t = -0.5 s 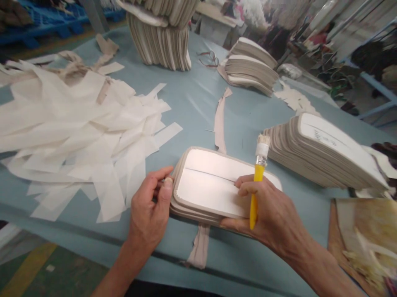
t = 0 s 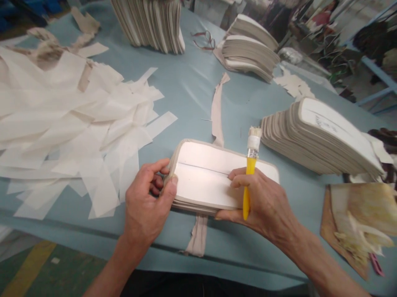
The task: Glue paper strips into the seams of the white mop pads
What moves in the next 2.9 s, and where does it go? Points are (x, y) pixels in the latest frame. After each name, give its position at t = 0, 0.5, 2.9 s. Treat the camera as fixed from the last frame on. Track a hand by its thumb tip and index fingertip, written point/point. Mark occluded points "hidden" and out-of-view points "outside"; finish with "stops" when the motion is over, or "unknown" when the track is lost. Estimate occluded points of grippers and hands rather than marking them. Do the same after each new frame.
yellow-handled glue brush: (250, 173) (296, 183) (300, 175)
plain white mop pad: (222, 175) (223, 177) (235, 183)
left hand: (170, 176)/(168, 163) (171, 176)/(167, 161) (172, 174)/(162, 154)
right hand: (215, 214)/(234, 188) (322, 167)/(274, 177) (276, 158)/(272, 184)

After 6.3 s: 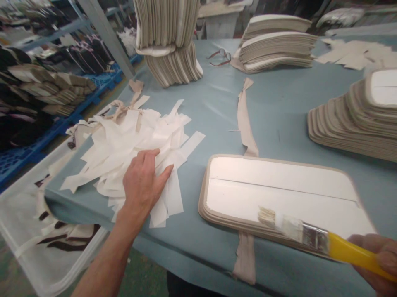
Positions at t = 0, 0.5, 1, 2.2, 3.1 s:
yellow-handled glue brush: hidden hidden outside (311, 189) (258, 168)
white paper strip: hidden (156, 146) (128, 173) (256, 202) (250, 197)
left hand: (167, 166)/(158, 154) (156, 154)/(147, 145) (133, 169)/(125, 157) (211, 241)/(219, 229) (199, 181)/(203, 174)

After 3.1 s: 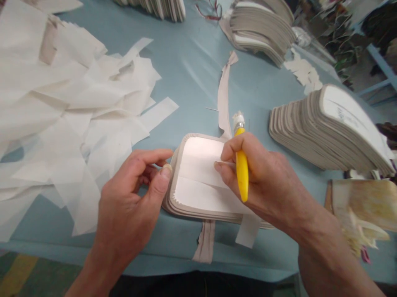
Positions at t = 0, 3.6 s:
yellow-handled glue brush: (241, 157) (323, 197)
white paper strip: (226, 190) (251, 182)
left hand: (165, 169)/(170, 158) (182, 166)/(169, 155)
right hand: (225, 165)/(226, 164) (287, 201)/(299, 199)

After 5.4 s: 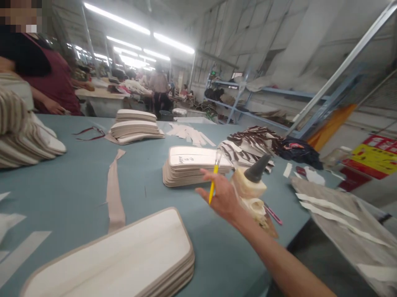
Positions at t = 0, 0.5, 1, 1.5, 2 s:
yellow-handled glue brush: (215, 177) (207, 150) (205, 161) (142, 241) (143, 248)
white mop pad with handwriting: (197, 157) (193, 156) (186, 173) (106, 285) (102, 286)
right hand: (200, 189)/(202, 181) (200, 170)/(204, 158) (188, 198)/(195, 174) outside/(130, 274) outside/(132, 270)

